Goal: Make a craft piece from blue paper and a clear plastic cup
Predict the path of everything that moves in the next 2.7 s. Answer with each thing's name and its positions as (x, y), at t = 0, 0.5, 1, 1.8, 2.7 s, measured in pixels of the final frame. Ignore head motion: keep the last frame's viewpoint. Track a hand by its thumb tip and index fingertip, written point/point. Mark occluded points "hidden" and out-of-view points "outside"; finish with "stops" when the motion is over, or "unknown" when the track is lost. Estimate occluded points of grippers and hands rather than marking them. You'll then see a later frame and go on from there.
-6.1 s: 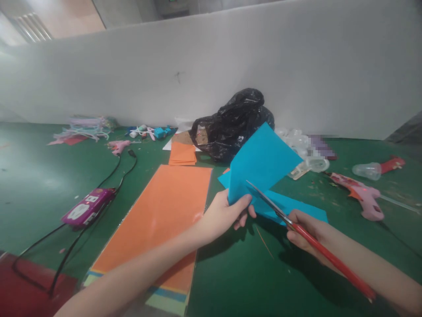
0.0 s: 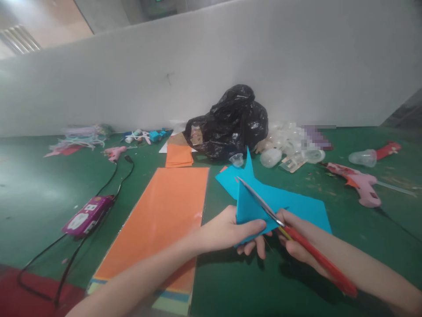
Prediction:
scissors with red and yellow handles: (285, 228) (283, 225) (311, 183) (295, 195) (295, 195)
blue paper square with diagonal fold: (251, 213) (253, 215) (239, 194) (255, 209) (259, 210)
small blue paper square: (249, 167) (274, 177) stops
left hand: (277, 223)/(269, 244) (278, 227)/(267, 252) (267, 214)/(253, 205) (256, 196)/(254, 197) (264, 205)/(260, 203)
right hand: (283, 243)/(282, 236) (279, 236)/(290, 240) (298, 187)/(323, 198) (265, 225)/(267, 218) (268, 221)/(268, 216)

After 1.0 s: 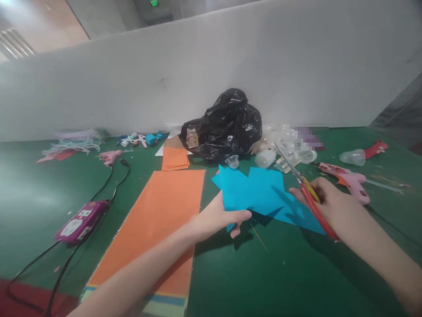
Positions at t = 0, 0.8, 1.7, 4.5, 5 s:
scissors with red and yellow handles: (303, 183) (286, 195) stops
blue paper square with diagonal fold: (233, 195) (250, 211) (254, 211) (260, 209) (257, 208)
left hand: (261, 214)/(248, 206) (250, 197)/(249, 198) (258, 206)/(255, 204) (262, 224)/(250, 182) (253, 215)/(252, 220)
right hand: (292, 187)/(315, 197) (259, 225)/(262, 218) (263, 222)/(262, 216) unknown

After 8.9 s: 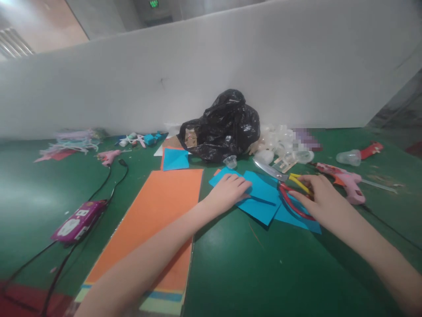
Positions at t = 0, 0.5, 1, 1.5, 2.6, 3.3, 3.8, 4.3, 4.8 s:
small blue paper square: (264, 187) (264, 196) (264, 204) (262, 196) (258, 184) (152, 140) (175, 157) (180, 159) (175, 156)
blue paper strip: (252, 201) (248, 200) (235, 182) (235, 180) (243, 199) (244, 191) stops
blue paper strip: (295, 214) (295, 214) (276, 214) (267, 213) (263, 211) (254, 210) stops
left hand: (253, 195)/(251, 188) (247, 186)/(254, 187) (256, 197)/(260, 194) (258, 198)/(264, 191) (251, 189)/(248, 177) (139, 136)/(141, 128) (169, 151)/(172, 143) (171, 155)/(172, 143) (197, 150)/(209, 145)
right hand: (296, 188)/(299, 181) (293, 192)/(294, 186) (268, 208)/(268, 197) (278, 201)/(270, 199) (277, 204)/(269, 201) (278, 207)/(270, 207) (275, 208)/(268, 208) (267, 210)/(264, 197) (274, 210)/(267, 206)

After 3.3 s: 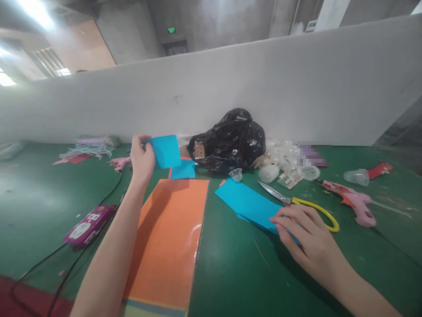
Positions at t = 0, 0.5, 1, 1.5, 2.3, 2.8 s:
small blue paper square: (166, 151) (185, 166) stops
blue paper strip: (251, 204) (251, 204) (251, 204) (250, 204) (269, 196) (280, 185)
blue paper strip: (260, 224) (260, 224) (260, 224) (260, 224) (287, 234) (271, 223)
left hand: (154, 146)/(157, 139) (179, 161)/(181, 152) (180, 164)/(182, 153) (207, 161)/(218, 158) (285, 223)/(276, 207) (263, 198)/(259, 206)
right hand: (284, 224)/(276, 223) (282, 224)/(274, 224) (273, 226)/(270, 212) (280, 226)/(273, 221) (287, 213)/(279, 214) (277, 215)/(273, 219)

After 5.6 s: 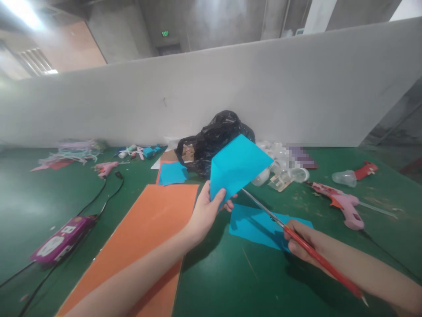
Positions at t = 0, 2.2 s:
blue paper strip: (237, 166) (249, 169)
left hand: (234, 186)/(229, 187) (245, 195)/(238, 193)

